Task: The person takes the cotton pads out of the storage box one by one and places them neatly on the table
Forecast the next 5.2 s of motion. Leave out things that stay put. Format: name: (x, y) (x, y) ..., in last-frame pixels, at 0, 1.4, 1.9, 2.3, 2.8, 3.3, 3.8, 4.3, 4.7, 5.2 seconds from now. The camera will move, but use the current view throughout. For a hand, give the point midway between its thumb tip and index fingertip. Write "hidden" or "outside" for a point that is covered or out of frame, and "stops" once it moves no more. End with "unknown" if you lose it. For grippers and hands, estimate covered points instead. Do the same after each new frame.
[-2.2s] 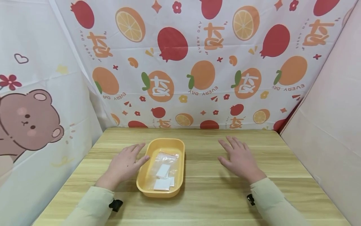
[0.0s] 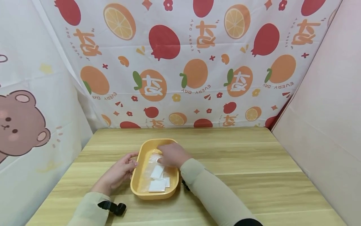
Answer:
cotton pad in clear zip bag: (159, 169) (158, 167) (158, 163) (158, 161) (160, 157) (169, 156) (177, 155) (185, 154) (191, 158) (194, 162)
right hand: (148, 156) (147, 155) (147, 152) (146, 149) (150, 145) (160, 144) (170, 142) (176, 142) (180, 144) (183, 151)

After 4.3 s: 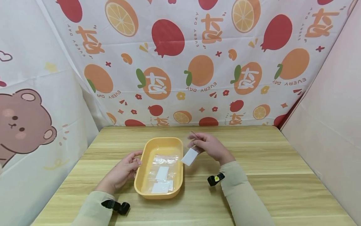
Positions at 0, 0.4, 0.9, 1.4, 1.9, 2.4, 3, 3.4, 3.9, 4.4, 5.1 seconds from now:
cotton pad in clear zip bag: (190, 154) (196, 158) (199, 162) (196, 168) (196, 169) (195, 170) stops
right hand: (180, 142) (184, 144) (187, 150) (185, 158) (185, 160) (183, 161) (183, 163) (182, 161) (183, 153) (180, 150) (172, 150)

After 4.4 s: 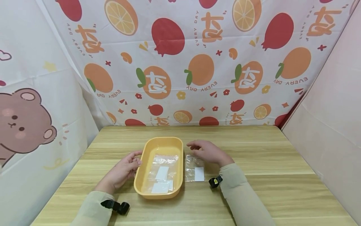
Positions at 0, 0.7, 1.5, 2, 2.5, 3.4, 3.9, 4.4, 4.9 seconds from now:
right hand: (180, 149) (172, 150) (163, 152) (159, 153) (155, 155) (151, 158) (152, 159) stops

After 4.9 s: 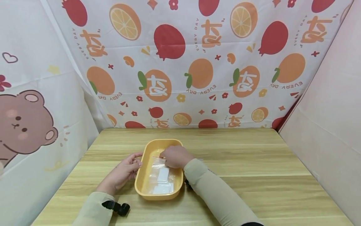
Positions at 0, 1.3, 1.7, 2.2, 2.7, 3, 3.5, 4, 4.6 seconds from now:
cotton pad in clear zip bag: (162, 171) (162, 168) (163, 166) (163, 163) (163, 161) (163, 160) (163, 158) (172, 155) (195, 153)
right hand: (154, 162) (151, 156) (150, 155) (150, 153) (151, 151) (152, 148) (154, 146) (161, 143) (182, 142)

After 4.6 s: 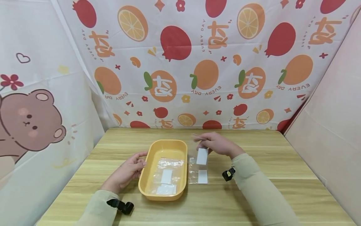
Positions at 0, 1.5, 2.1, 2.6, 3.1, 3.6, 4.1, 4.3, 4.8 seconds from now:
cotton pad in clear zip bag: (199, 154) (220, 168) (219, 171) stops
right hand: (187, 143) (209, 159) (211, 164) (209, 162) (210, 158) (208, 159) stops

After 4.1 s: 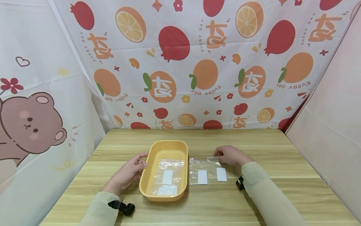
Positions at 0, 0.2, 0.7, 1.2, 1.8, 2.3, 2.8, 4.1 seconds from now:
right hand: (208, 158) (208, 159) (208, 160) (205, 156) (197, 151) (184, 150) (172, 154) (156, 160)

